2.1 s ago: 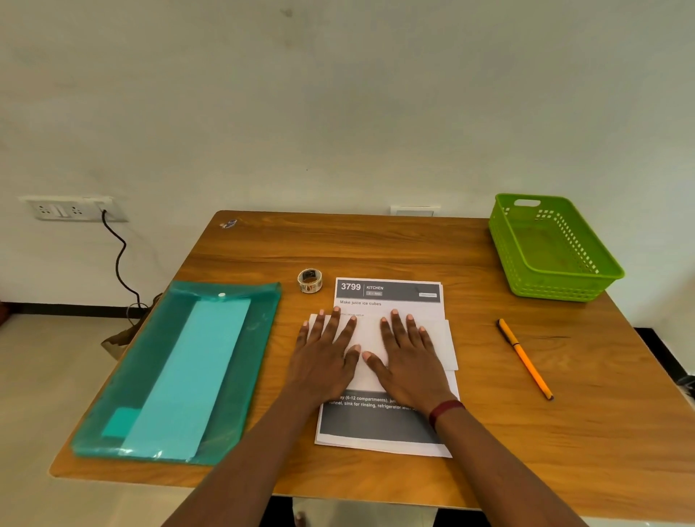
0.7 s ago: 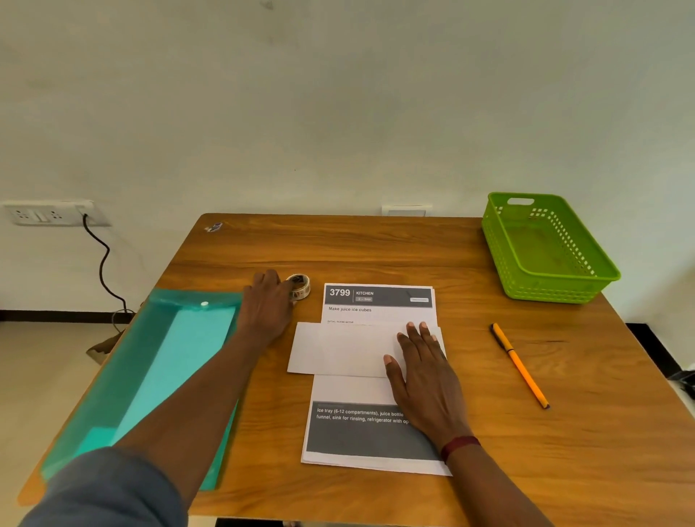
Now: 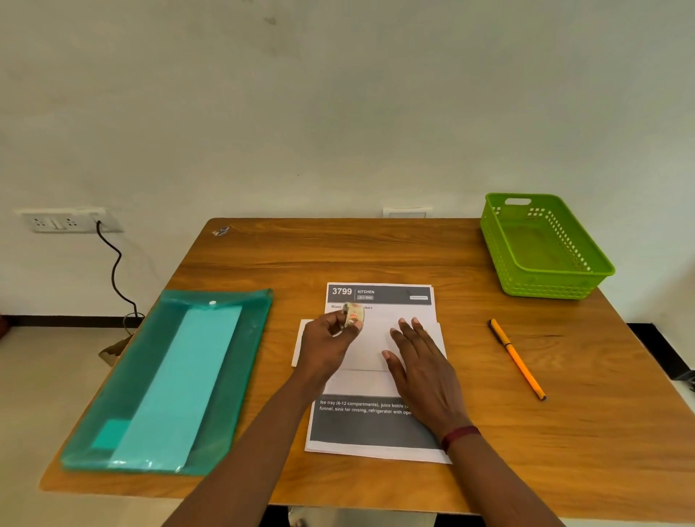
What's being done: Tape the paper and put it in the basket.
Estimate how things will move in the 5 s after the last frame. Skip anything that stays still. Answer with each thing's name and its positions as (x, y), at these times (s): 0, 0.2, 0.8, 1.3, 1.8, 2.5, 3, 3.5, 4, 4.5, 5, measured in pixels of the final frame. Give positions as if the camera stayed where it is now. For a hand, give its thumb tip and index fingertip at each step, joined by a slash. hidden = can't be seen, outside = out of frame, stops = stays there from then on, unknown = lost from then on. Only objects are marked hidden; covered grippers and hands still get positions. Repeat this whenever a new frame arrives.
small patterned tape roll: (353, 316) (364, 335) (373, 347) (376, 350) (374, 344) (373, 345) (375, 343) (370, 340) (373, 342) (370, 340) (339, 301)
left hand: (359, 322)/(354, 313) (369, 342)/(364, 329) (379, 361)/(378, 346) (379, 367)/(376, 354) (373, 355)/(370, 346) (372, 354)/(368, 345) (373, 357)/(367, 349) (367, 348)/(366, 346) (364, 345)/(367, 349) (361, 345)/(365, 345) (337, 313)/(337, 305)
right hand: (389, 352)/(395, 330) (391, 352)/(394, 333) (392, 360)/(391, 345) (392, 354)/(394, 345) (390, 345)/(388, 338) (388, 346)/(385, 341) (389, 343)/(389, 336) (386, 341)/(385, 336) (387, 343)/(388, 340) stops

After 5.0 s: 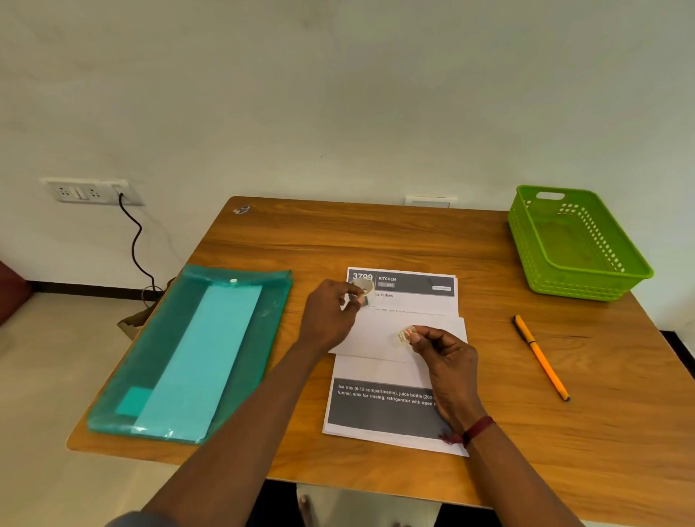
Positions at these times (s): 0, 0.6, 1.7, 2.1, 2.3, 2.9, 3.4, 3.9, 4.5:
small patterned tape roll: (362, 287) (319, 278) stops
small piece of patterned tape: (406, 335) (403, 337) (458, 329) (456, 324) stops
left hand: (359, 299)/(358, 290) (312, 285)/(309, 272) (437, 344)/(438, 330) (447, 348)/(447, 328) (448, 350)/(449, 326) (448, 350)/(448, 327) (448, 352)/(446, 336) stops
right hand: (412, 338)/(412, 329) (411, 337)/(409, 332) (468, 320)/(464, 320) (466, 314)/(460, 314) (467, 315)/(460, 313) (465, 315)/(458, 314) (468, 317)/(461, 314) (469, 340)/(462, 330) (471, 339)/(463, 327)

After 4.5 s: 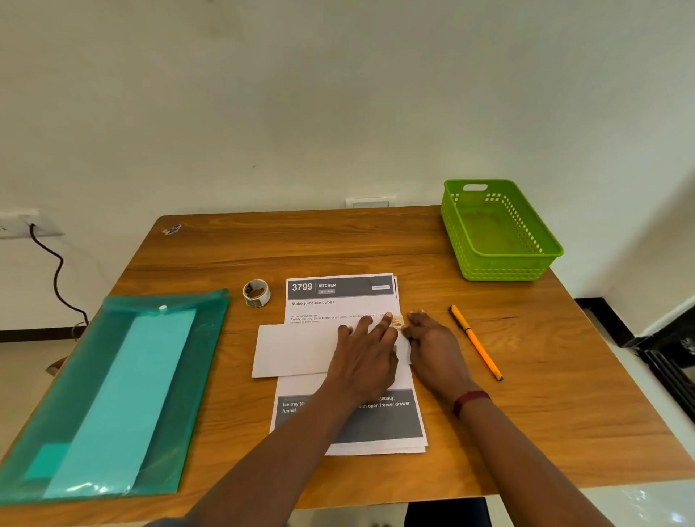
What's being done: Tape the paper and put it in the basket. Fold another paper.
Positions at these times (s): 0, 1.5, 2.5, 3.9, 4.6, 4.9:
small piece of patterned tape: (396, 322) (383, 299) (484, 177) hidden hidden hidden
white envelope: (332, 348) (335, 339) (489, 233) (491, 232) (495, 237) (495, 237)
left hand: (392, 347)/(387, 333) (299, 316)/(295, 331) (476, 257)/(470, 251) (494, 250)/(486, 239) (441, 272)/(439, 236) (375, 306)/(369, 268)
right hand: (412, 334)/(405, 323) (343, 368)/(345, 356) (511, 264)/(510, 262) (522, 231)/(524, 246) (449, 261)/(457, 233) (406, 295)/(414, 262)

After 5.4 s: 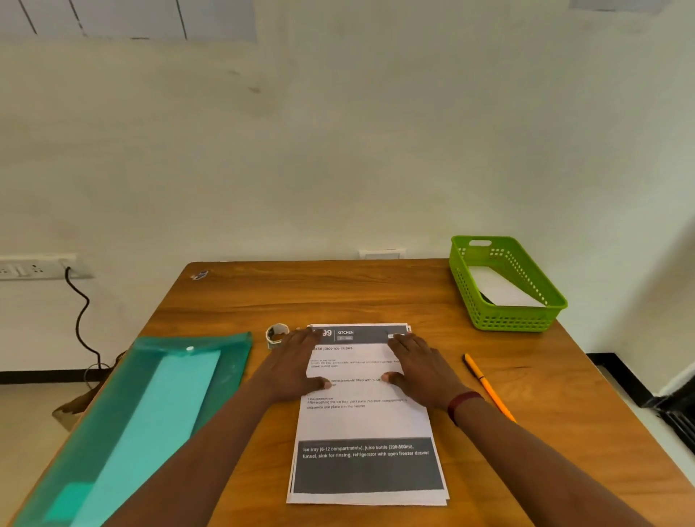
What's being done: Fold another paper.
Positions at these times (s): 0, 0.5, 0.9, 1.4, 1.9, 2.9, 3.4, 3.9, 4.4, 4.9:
printed sheet numbered 3799: (364, 402) (364, 405) (361, 403) (360, 406) (361, 410) (356, 420) (362, 413) (365, 414) stops
left hand: (331, 381)/(321, 327) (319, 380)/(326, 313) (320, 377)/(328, 307) (319, 373)/(328, 331) (337, 382)/(336, 349) (344, 389)/(335, 357) (340, 388)/(318, 353) (334, 390)/(325, 348) stops
right hand: (382, 373)/(388, 334) (391, 374)/(381, 313) (389, 370)/(378, 311) (391, 377)/(386, 339) (375, 383)/(376, 357) (348, 392)/(358, 358) (371, 390)/(386, 354) (371, 388)/(379, 349) (370, 391)/(377, 354) (370, 391)/(378, 347)

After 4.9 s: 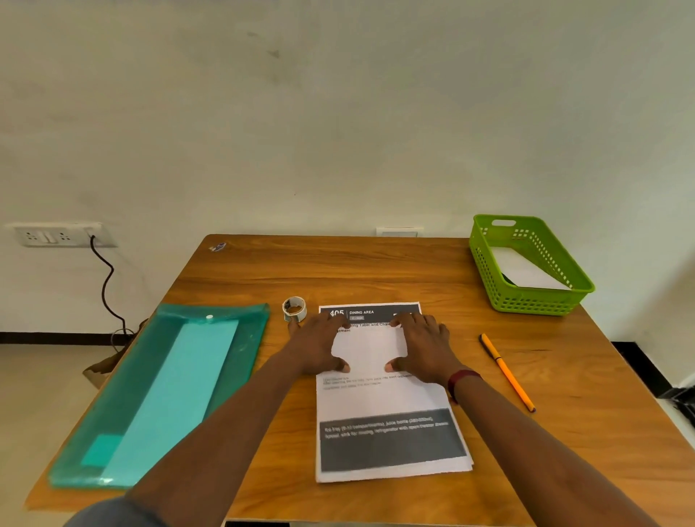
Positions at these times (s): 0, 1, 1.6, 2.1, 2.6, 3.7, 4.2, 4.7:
printed sheet numbered 3799: (382, 389) (372, 386) (370, 388) (370, 387) (373, 385) (373, 375) stops
left hand: (349, 364)/(347, 323) (342, 378)/(347, 357) (363, 372)/(360, 341) (353, 371)/(332, 337) (345, 370)/(332, 335) (335, 359)/(340, 349) (329, 386)/(341, 356) (356, 382)/(354, 348)
right hand: (385, 366)/(394, 324) (400, 374)/(392, 358) (368, 375)/(375, 340) (376, 381)/(387, 342) (388, 375)/(392, 344) (404, 357)/(398, 352) (403, 389)/(395, 368) (374, 383)/(374, 355)

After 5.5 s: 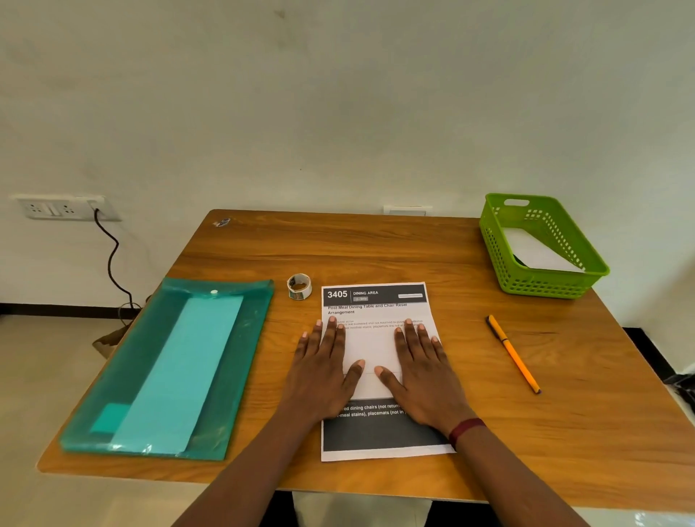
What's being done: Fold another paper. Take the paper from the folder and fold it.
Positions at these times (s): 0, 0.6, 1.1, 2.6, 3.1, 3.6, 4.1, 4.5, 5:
printed sheet numbered 3799: (372, 353) (357, 353) stops
white envelope: hidden hidden hidden (205, 371) (209, 312) (193, 268) (180, 248) (194, 244) (259, 299)
translucent green plastic folder: (175, 364) (175, 364) (175, 364) (154, 361) (157, 363) (156, 367) (150, 372) (130, 376) (130, 376)
left hand: (360, 359)/(337, 320) (307, 334)/(289, 299) (166, 329)/(147, 310) (143, 330)/(130, 315) (162, 336)/(157, 319) (164, 337)/(159, 321) (165, 337)/(158, 322) (152, 313)/(123, 296) (288, 328)/(254, 263)
right hand: (380, 365)/(402, 325) (333, 348)/(347, 307) (227, 323)/(223, 316) (217, 290)/(215, 288) (221, 253)/(207, 250) (204, 222)/(178, 216) (199, 197)/(176, 187) (249, 198)/(248, 193) (332, 280)/(335, 276)

